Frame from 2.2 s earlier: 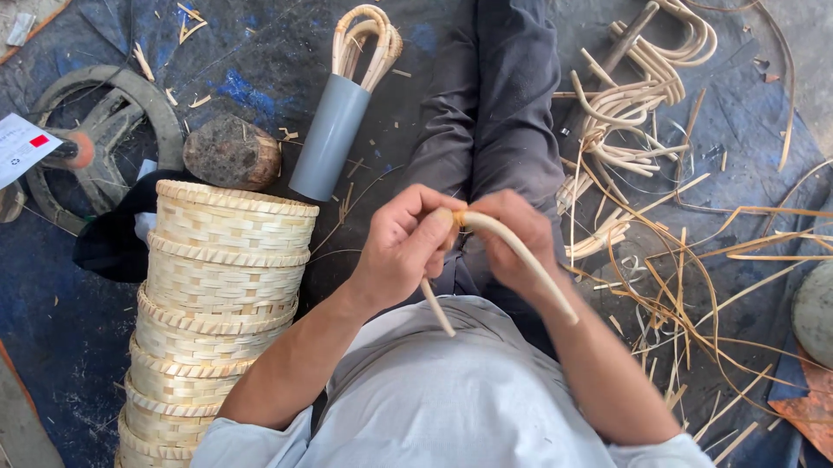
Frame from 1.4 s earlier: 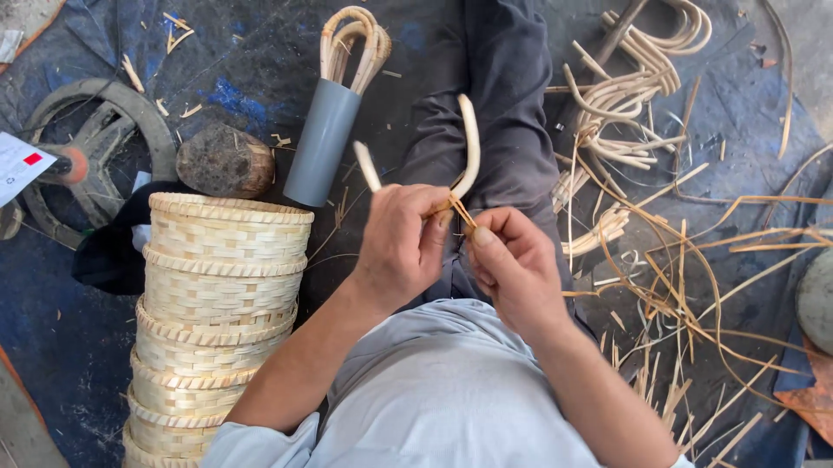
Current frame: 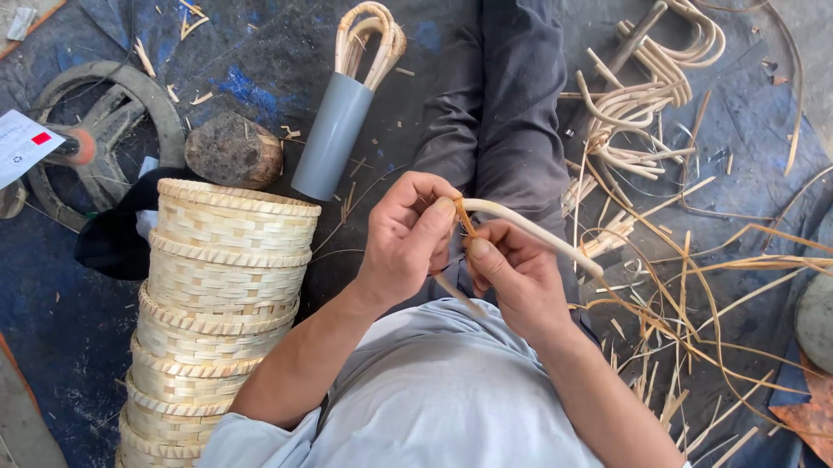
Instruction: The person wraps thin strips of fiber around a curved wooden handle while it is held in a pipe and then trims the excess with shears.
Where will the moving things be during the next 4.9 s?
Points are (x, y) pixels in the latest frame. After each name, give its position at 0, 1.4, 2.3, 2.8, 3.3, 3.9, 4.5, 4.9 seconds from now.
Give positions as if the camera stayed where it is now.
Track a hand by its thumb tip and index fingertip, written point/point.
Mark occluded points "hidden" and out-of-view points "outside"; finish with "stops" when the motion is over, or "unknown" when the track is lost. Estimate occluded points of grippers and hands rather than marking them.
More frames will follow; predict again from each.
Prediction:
U-shaped wooden handle: (453, 208) (474, 227) (476, 238) (464, 209) (480, 241) (472, 211) (457, 205) (454, 203)
thin orange fiber strip: (466, 221) (488, 235) (498, 222) (475, 233) (494, 214) (474, 232) (481, 221) (469, 237)
left hand: (447, 207)/(455, 202) (466, 237)/(478, 216) (470, 237)/(483, 234) (465, 214)/(471, 200) (475, 240)/(478, 237) (461, 216)/(470, 203) (449, 211)/(453, 195) (446, 205)/(457, 193)
right hand: (480, 247)/(471, 247) (506, 241)/(489, 249) (504, 216)/(499, 207) (492, 267)/(484, 257) (511, 197)/(515, 185) (484, 256)/(491, 241) (494, 239)/(492, 229) (481, 273)/(477, 267)

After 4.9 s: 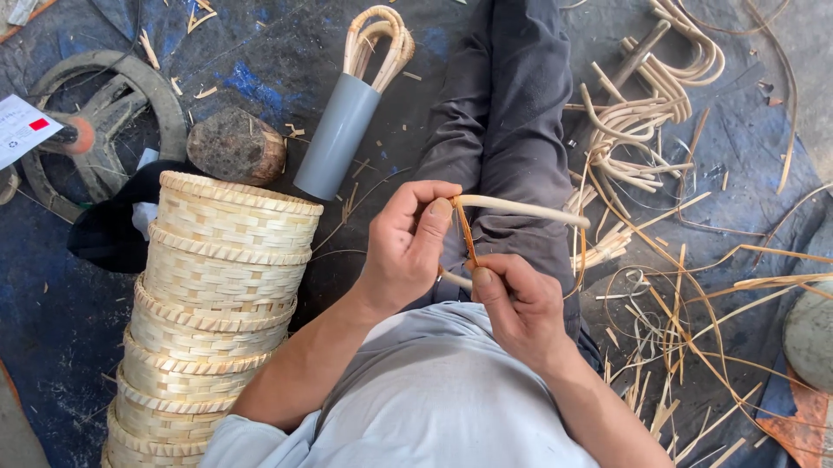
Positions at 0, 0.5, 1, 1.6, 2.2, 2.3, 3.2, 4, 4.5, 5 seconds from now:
U-shaped wooden handle: (452, 203) (470, 230) (462, 218) (462, 214) (471, 234) (476, 226) (462, 221) (466, 212) (462, 207) (468, 239)
thin orange fiber strip: (466, 237) (483, 201) (472, 233) (467, 232) (492, 239) (489, 244) (468, 233) (472, 229) (466, 230) (488, 226)
left hand: (444, 205)/(455, 192) (465, 231)/(474, 225) (457, 219)/(470, 210) (456, 215)/(469, 209) (474, 243)/(476, 226) (466, 235)/(473, 214) (454, 221)/(462, 213) (462, 219)/(466, 201) (454, 213)/(461, 200) (473, 245)/(476, 235)
right hand: (479, 273)/(475, 267) (506, 185)/(500, 171) (478, 261)/(480, 251) (476, 251)/(467, 246) (529, 237)/(507, 209) (515, 263)/(503, 234) (475, 256)/(468, 254) (477, 250)/(475, 248) (468, 252)/(465, 252) (506, 215)/(503, 200)

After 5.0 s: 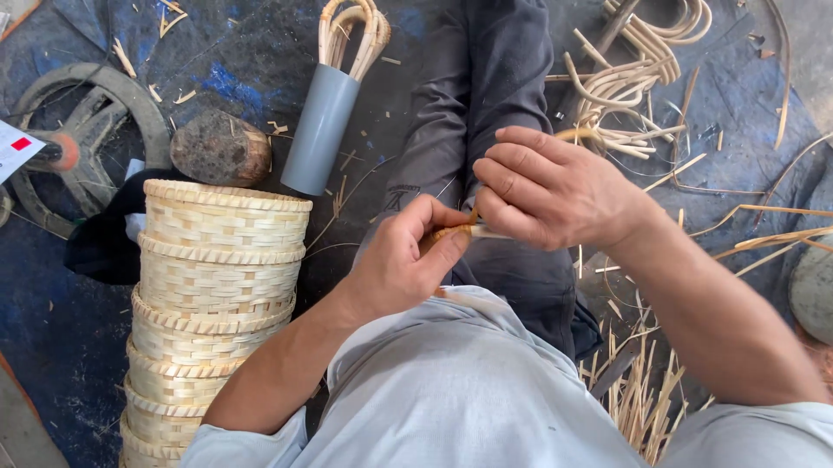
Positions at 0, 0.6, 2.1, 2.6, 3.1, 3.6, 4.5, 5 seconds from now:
U-shaped wooden handle: (456, 231) (461, 220) (455, 217) (436, 199) (433, 199) (433, 223) (453, 216) (469, 251)
thin orange fiber strip: (474, 217) (468, 231) (469, 227) (477, 228) (481, 226) (485, 239) (494, 237) (483, 207)
left hand: (461, 237)/(464, 227) (454, 225)/(456, 218) (451, 229)/(454, 204) (441, 212)/(439, 184) (439, 207)/(439, 185) (445, 231)/(446, 208) (451, 221)/(464, 205) (462, 254)/(474, 244)
right hand: (492, 205)/(488, 190) (483, 239)/(475, 241) (480, 243)/(478, 234) (502, 261)/(501, 252) (510, 261)/(510, 254) (498, 260)/(499, 265) (513, 260)/(512, 264) (495, 186)/(491, 174)

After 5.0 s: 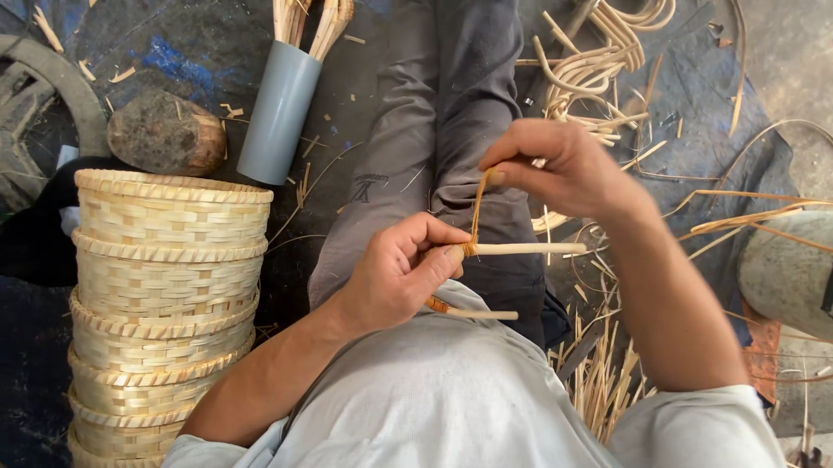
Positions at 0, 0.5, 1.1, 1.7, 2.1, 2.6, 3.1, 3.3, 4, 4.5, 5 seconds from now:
U-shaped wooden handle: (462, 250) (471, 237) (393, 169) (470, 254) (476, 251) (474, 252) stops
thin orange fiber strip: (478, 204) (488, 254) (473, 238) (535, 153) (507, 208) (526, 211) (526, 218) (525, 220) (528, 225) (520, 225) (502, 224)
left hand: (455, 253)/(467, 242) (461, 246)/(464, 233) (392, 186)/(404, 162) (470, 257)/(476, 246) (469, 255)/(476, 246) (469, 254)/(476, 248) (467, 254)/(471, 249) (466, 254)/(470, 248) (466, 251)/(469, 250) (464, 252)/(468, 250) (469, 255)/(475, 254)
right hand: (491, 182)/(487, 169) (499, 284)/(500, 268) (539, 320)/(538, 313) (560, 193)/(569, 166) (503, 262)/(504, 207) (545, 196)/(547, 172) (558, 180)/(572, 173) (563, 181)/(576, 179) (567, 184)/(579, 178) (548, 190)/(559, 183) (492, 279)/(496, 212)

